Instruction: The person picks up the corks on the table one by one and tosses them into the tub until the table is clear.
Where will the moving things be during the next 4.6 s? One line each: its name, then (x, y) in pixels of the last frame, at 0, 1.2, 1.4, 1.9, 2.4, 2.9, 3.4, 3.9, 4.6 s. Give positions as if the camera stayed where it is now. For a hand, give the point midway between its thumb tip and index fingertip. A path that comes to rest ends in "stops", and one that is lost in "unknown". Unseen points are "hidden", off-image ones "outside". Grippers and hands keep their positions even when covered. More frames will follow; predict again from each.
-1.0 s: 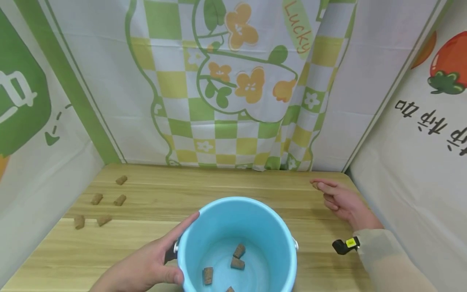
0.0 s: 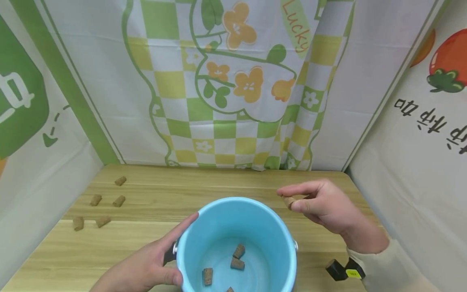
brown cork: (290, 202) (273, 224) (245, 250) stops
right hand: (278, 197) (264, 219) (264, 218) (267, 213) (283, 194) (288, 217) (277, 231) (271, 234) (277, 236)

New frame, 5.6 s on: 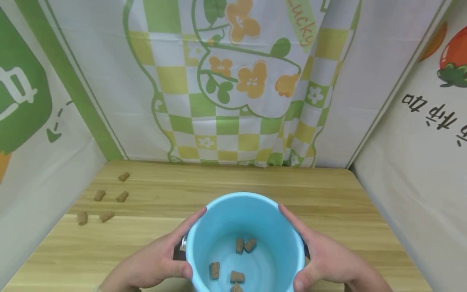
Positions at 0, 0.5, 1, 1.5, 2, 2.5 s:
left hand: (195, 234) (196, 232) (195, 234) (179, 220) (146, 201) (120, 202)

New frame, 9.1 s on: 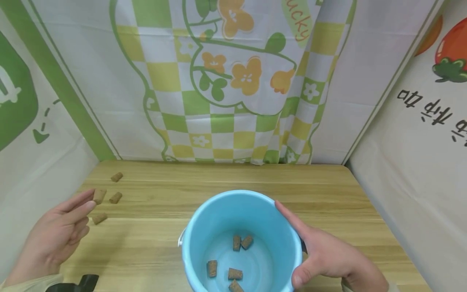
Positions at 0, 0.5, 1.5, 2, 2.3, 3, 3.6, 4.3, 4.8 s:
brown cork: (98, 195) (120, 189) (169, 201) (181, 206) (185, 210) (202, 219) (219, 253) stops
left hand: (91, 195) (111, 187) (160, 199) (172, 204) (177, 208) (194, 214) (190, 209) (155, 186) (115, 183)

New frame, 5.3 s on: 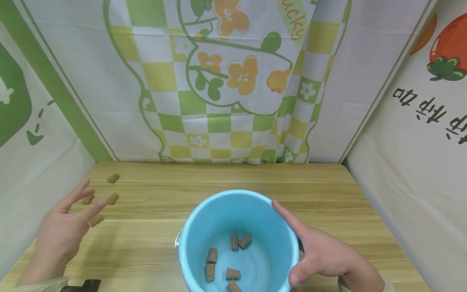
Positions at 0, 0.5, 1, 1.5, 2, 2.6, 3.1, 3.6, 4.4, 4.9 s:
brown cork: (96, 220) (96, 220) (96, 220) (96, 220) (96, 220) (96, 220) (99, 223) (101, 224) (109, 231) (116, 229)
left hand: (94, 187) (81, 195) (80, 208) (79, 220) (86, 216) (97, 214) (102, 218) (102, 220) (110, 227) (118, 225)

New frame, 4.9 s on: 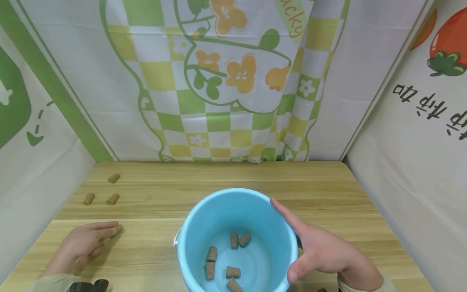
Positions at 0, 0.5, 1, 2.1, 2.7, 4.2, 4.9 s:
brown cork: (117, 229) (129, 221) (141, 210) (170, 206) (186, 210) (210, 253) (210, 253)
left hand: (119, 225) (128, 216) (139, 205) (167, 203) (183, 207) (199, 208) (192, 205)

